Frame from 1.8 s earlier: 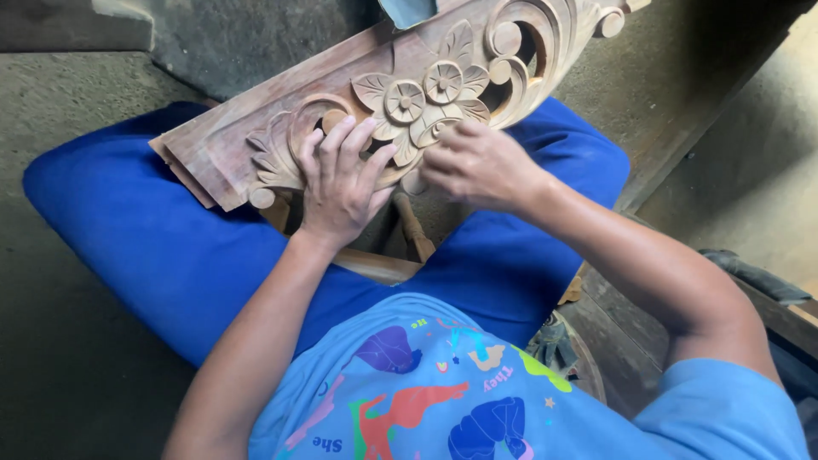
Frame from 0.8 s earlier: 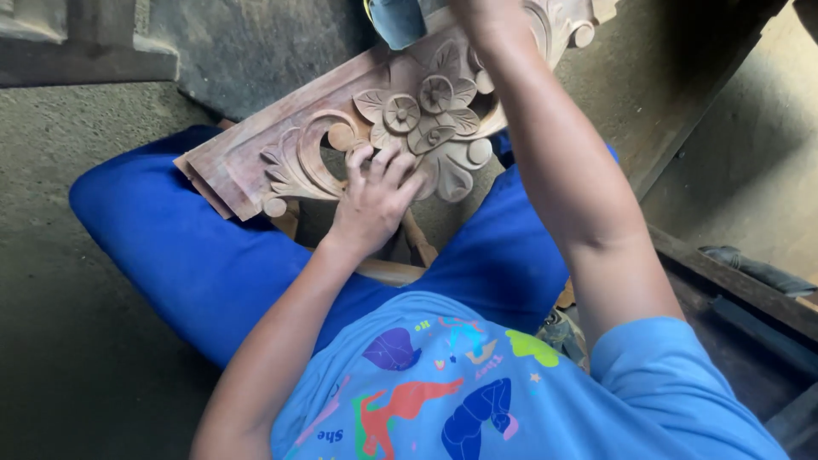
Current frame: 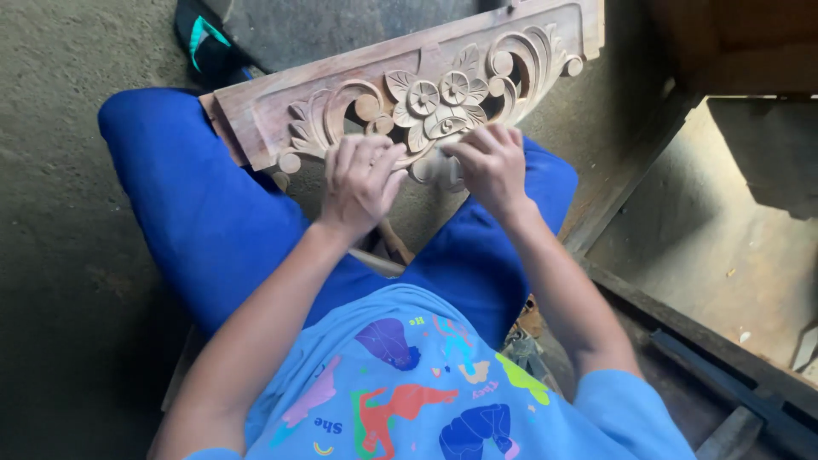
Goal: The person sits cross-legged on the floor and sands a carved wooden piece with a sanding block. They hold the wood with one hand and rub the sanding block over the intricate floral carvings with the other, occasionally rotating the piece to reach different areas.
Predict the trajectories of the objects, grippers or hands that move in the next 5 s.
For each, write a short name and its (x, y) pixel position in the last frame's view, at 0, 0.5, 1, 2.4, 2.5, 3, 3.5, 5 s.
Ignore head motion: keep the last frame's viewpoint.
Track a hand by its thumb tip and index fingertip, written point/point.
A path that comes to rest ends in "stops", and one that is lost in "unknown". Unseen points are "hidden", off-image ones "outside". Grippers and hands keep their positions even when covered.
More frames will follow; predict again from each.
gray sandpaper with yellow backing: (442, 158) (429, 169) (445, 167) (467, 177) (450, 195) (461, 212) (447, 210) (517, 220)
left hand: (403, 170)/(401, 148) (384, 155)/(382, 159) (381, 157)/(382, 159) (381, 154)/(385, 158) (381, 153)/(389, 157) (456, 254)/(467, 230) (414, 198)/(411, 210) (453, 160)/(425, 159)
right hand: (456, 147)/(447, 151) (430, 154)/(433, 157) (448, 152)/(452, 140) (461, 140)/(471, 148) (442, 146)/(438, 155) (454, 204)/(457, 207) (442, 217)/(452, 198) (546, 175)/(539, 175)

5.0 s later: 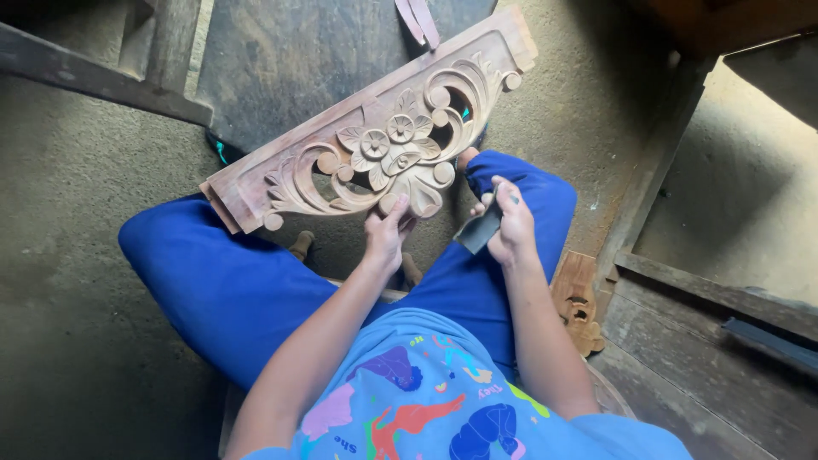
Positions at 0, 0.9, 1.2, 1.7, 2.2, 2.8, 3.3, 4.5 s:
carved wooden floral panel: (377, 138) (465, 197) (427, 101) (397, 89) (383, 86) (382, 77) (384, 76) (359, 33)
gray sandpaper with yellow backing: (478, 230) hidden hidden (374, 226) (337, 210) (396, 257) (416, 246) hidden
left hand: (407, 189)/(392, 193) (411, 251)/(417, 236) (369, 64)/(367, 64) unknown
right hand: (500, 182)/(494, 183) (622, 320)/(632, 222) (520, 287)/(507, 233) (334, 243)/(379, 231) (312, 218)/(345, 206) (382, 261)/(377, 255) (403, 249)/(408, 235) (436, 30)/(434, 31)

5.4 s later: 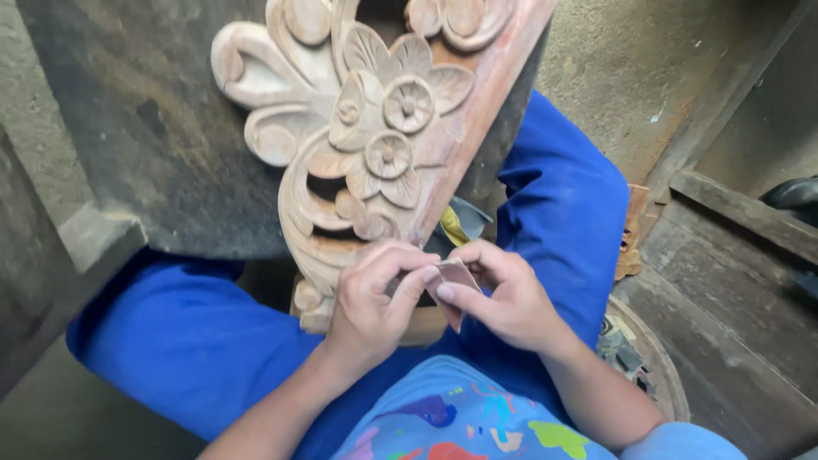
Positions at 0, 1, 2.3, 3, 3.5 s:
carved wooden floral panel: (394, 134) (371, 122) (373, 127) (379, 129) (379, 133)
folded pinkish-brown sandpaper: (452, 286) (429, 185) (427, 176) (429, 216) (432, 225)
left hand: (431, 269)/(433, 263) (329, 69)/(330, 73) (333, 71)/(330, 75) (339, 74)/(334, 81) (339, 79)/(334, 85)
right hand: (441, 291)/(448, 278) (417, 176)/(423, 179) (416, 170)/(420, 169) (418, 215)/(448, 235) (419, 202)/(434, 222)

